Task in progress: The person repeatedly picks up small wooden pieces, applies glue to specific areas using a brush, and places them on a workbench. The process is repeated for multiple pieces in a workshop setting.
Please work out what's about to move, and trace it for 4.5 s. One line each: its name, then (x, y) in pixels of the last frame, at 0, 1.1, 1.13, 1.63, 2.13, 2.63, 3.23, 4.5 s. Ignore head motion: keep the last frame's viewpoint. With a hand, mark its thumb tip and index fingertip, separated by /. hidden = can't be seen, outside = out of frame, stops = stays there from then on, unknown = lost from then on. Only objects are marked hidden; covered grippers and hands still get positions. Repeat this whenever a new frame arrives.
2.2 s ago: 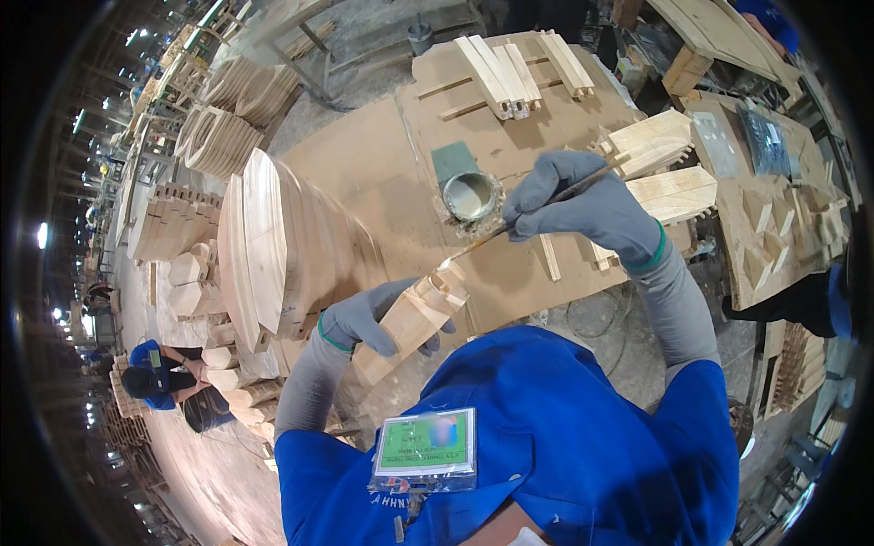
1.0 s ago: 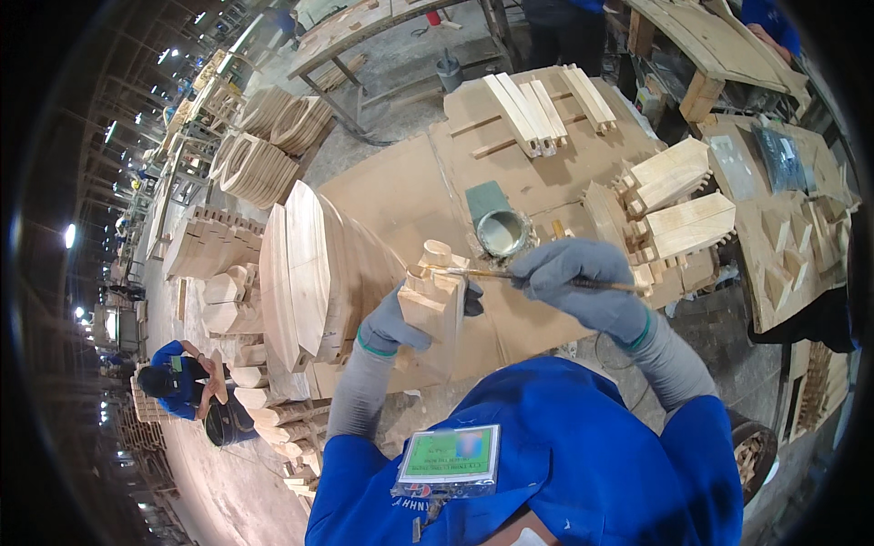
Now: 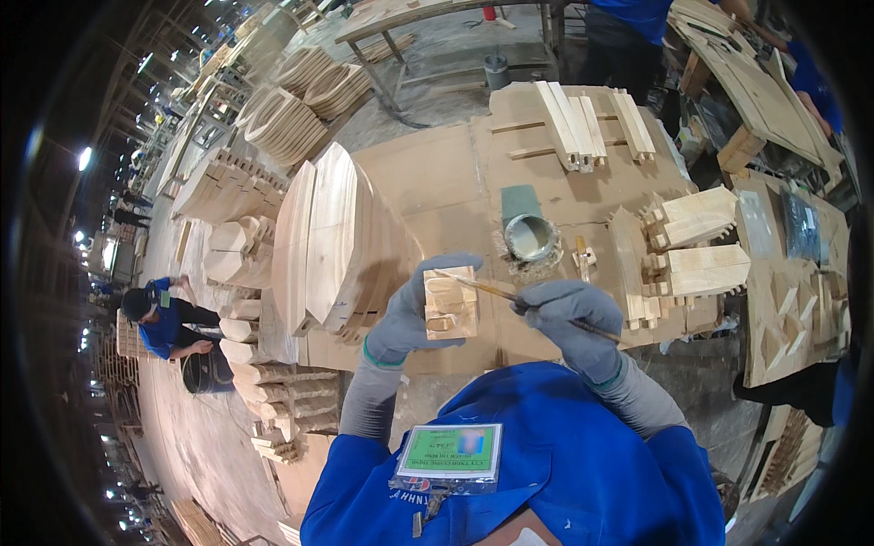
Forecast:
thin glue brush: (527, 304) (580, 251) (583, 247) (552, 292) (563, 286) (560, 301) (534, 294) (694, 264)
short wooden piece with tenons: (451, 302) (455, 292) (456, 292) (473, 311) (471, 330) (458, 311) (454, 275) (532, 128)
left hand: (464, 345)/(461, 261) (472, 325)/(445, 266) (472, 326)/(446, 266) (483, 347)/(469, 273) (482, 359)/(474, 295) (478, 339)/(459, 274) (469, 314)/(449, 252) (532, 139)/(550, 133)
right hand: (541, 318)/(546, 320) (573, 254)/(575, 254) (576, 252)/(577, 253) (560, 292)/(573, 283) (574, 274)/(585, 278) (572, 291)/(583, 287) (541, 309)/(557, 299) (698, 264)/(701, 267)

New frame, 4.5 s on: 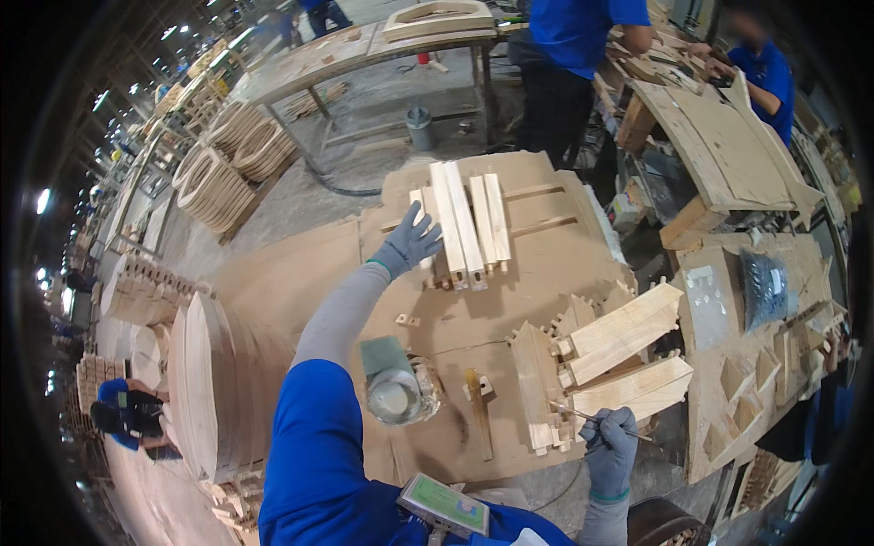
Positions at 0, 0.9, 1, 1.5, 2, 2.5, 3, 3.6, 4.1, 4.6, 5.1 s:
thin glue brush: (601, 422) (358, 432) (346, 441) (290, 481) (440, 426) (446, 398) (452, 413) (430, 455) (428, 473) (411, 486) (375, 494)
short wooden piece with tenons: (422, 229) (412, 248) stops
curved wooden piece with mortises: (202, 382) (202, 382) (202, 382) (248, 415) (267, 423) (296, 453) (307, 456) (344, 468) (347, 475) (345, 481) (342, 480)
left hand: (423, 243)/(444, 233) (248, 475)/(208, 468) (258, 482)/(218, 471) (210, 447)/(237, 410) (237, 453)/(279, 430) (290, 488)/(300, 458) (302, 493)/(311, 460) (333, 507)/(339, 454) (336, 520)/(344, 462) (337, 527)/(340, 466) (335, 525)/(334, 464)
right hand: (607, 421)/(611, 424) (359, 436)/(358, 388) (302, 453)/(294, 404) (257, 488)/(267, 430) (445, 423)/(441, 413) (430, 395)/(435, 394) (444, 405)/(445, 406) (433, 456)/(432, 451) (427, 475)/(431, 473) (413, 490)/(415, 488) (351, 498)/(357, 492)

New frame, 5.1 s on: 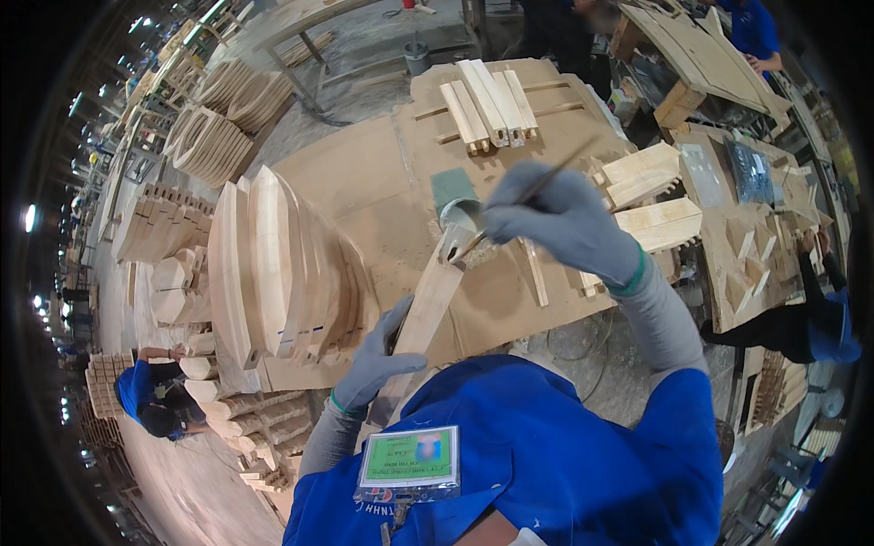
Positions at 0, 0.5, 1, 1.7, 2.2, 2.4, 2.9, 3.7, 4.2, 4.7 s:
thin glue brush: (523, 199) (503, 194) (506, 250) (515, 222) (518, 223) (513, 224) (488, 279) (496, 285) (466, 264) (424, 252)
curved wooden piece with mortises: (421, 319) (420, 313) (406, 307) (378, 310) (372, 295) (386, 277) (408, 270) (404, 272) (418, 257) (384, 242)
left hand: (427, 364)/(412, 301) (421, 365)/(403, 301) (407, 352)/(408, 300) (354, 298)/(393, 301) (346, 271)/(383, 267) (367, 250)/(392, 246) (380, 233)/(422, 222) (384, 238)/(418, 218) (385, 229)/(418, 226) (355, 215)/(383, 206)
right hand: (498, 217)/(499, 215) (473, 220)/(483, 216) (502, 250)/(506, 246) (507, 225)/(508, 222) (522, 217)/(516, 219) (509, 229)/(504, 219) (496, 260)/(505, 270) (504, 282)/(511, 271) (437, 292)/(443, 278) (395, 278)/(406, 263)

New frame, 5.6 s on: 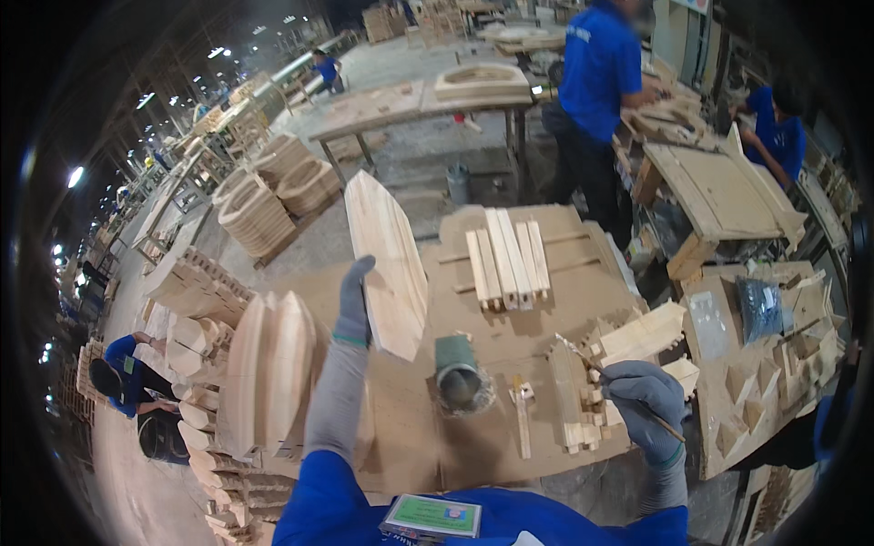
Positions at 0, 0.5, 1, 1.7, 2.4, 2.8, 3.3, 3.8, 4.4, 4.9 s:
thin glue brush: (620, 388) (656, 358) (650, 352) (649, 356) (617, 393) (484, 416) (352, 416) (364, 427) (425, 449) (517, 396)
short wooden piece with tenons: (477, 266) (477, 266) (477, 266) (544, 256) stops
curved wooden piece with mortises: (388, 265) (455, 270) (478, 265) (528, 260) stops
curved wooden piece with mortises: (243, 373) (243, 373) (243, 373) (243, 373) (243, 373) (243, 373) (265, 372) (293, 383) (303, 403) (318, 423)
short wooden piece with tenons: (489, 265) (489, 265) (489, 265) (560, 253) (562, 250) hidden hidden hidden hidden hidden
curved wooden piece with mortises: (501, 255) (501, 255) (501, 255) (568, 248) stops
curved wooden piece with mortises: (515, 255) (515, 255) (515, 255) (581, 247) stops
short wooden piece with tenons: (527, 258) (527, 258) (527, 258) (592, 246) (596, 241) hidden hidden hidden hidden hidden
short wooden piece with tenons: (539, 257) (539, 257) (539, 257) (598, 247) hidden hidden hidden hidden hidden hidden
left hand: (368, 254)/(393, 249) (464, 261)/(460, 260) (486, 257)/(481, 259) (542, 249)/(533, 251) (468, 268)/(428, 249) (291, 445)/(236, 426) (296, 440)/(254, 413) (296, 451)/(309, 427) (280, 432)/(311, 397) (306, 468)/(335, 435)
right hand: (607, 395)/(614, 388) (641, 364)/(651, 356) (639, 356)/(645, 348) (640, 360)/(645, 354) (594, 379)/(600, 371) (387, 421)/(379, 392) (327, 425)/(340, 393) (336, 421)/(346, 396) (421, 489)/(417, 453) (520, 393)/(524, 392)

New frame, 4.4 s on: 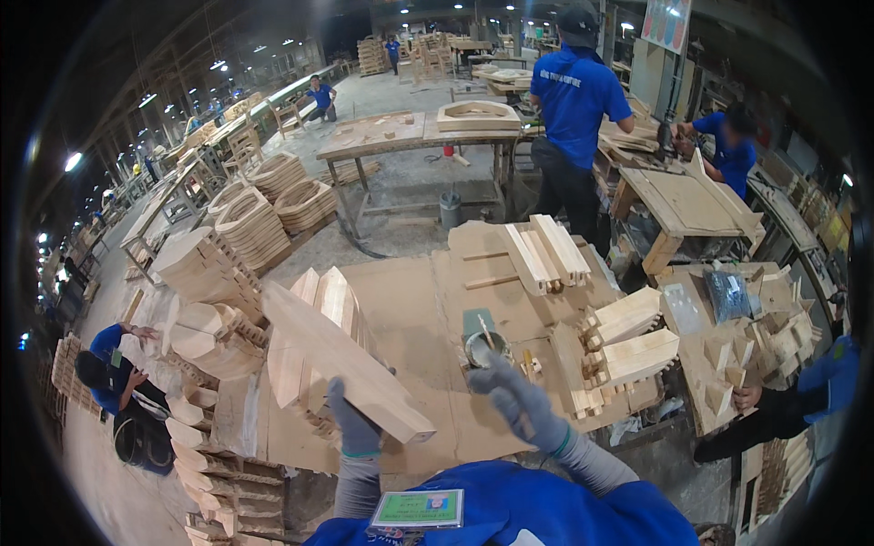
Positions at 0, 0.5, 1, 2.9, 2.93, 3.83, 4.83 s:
thin glue brush: (496, 355) (541, 343) (525, 346) (539, 370) (536, 373) (527, 320) (522, 367)
curved wooden piece with mortises: (347, 362) (357, 385) (398, 420) (444, 406) (444, 406) (447, 416) (431, 412)
left hand: (333, 380)/(357, 354) (352, 423)/(372, 398) (391, 447)/(403, 426) (441, 430)/(444, 404) (440, 431)/(444, 405) (440, 442)/(440, 407) (424, 433)/(433, 410)
right hand: (493, 395)/(488, 362) (543, 339)/(546, 339) (521, 344)/(523, 344) (546, 373)/(548, 368) (543, 376)/(544, 370) (510, 338)/(513, 336) (528, 372)/(532, 367)

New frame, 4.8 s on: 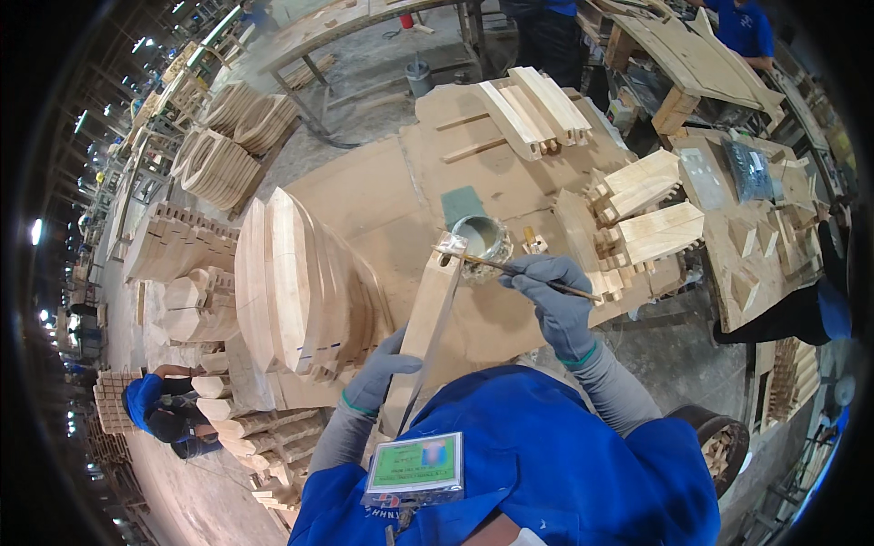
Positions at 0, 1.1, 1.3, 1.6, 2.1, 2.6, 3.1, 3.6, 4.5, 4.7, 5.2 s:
thin glue brush: (519, 273) (525, 239) (529, 237) (520, 275) (496, 288) (506, 305) (457, 279) (445, 309) (636, 193) (637, 191) (686, 204)
curved wooden piece with mortises: (422, 332) (396, 287) (409, 277) (426, 272) (429, 282) (424, 284) (437, 273) (419, 261) (473, 116) (479, 126) (483, 116)
left hand: (415, 364)/(425, 325) (376, 262)/(404, 265) (390, 247)/(413, 249) (401, 243)/(432, 234) (399, 251)/(433, 244) (400, 254)/(432, 242) (406, 250)/(435, 244) (387, 240)/(411, 235) (474, 100)/(474, 107) (489, 112)/(485, 117) (567, 107)/(533, 86)
right hand: (527, 278)/(531, 272) (531, 237)/(527, 234) (530, 241)/(527, 235) (537, 251)/(536, 268) (506, 292)/(512, 284) (519, 302)/(524, 294) (438, 304)/(446, 292) (424, 317)/(427, 306) (638, 211)/(644, 203) (638, 203)/(642, 196) (684, 212)/(686, 199)

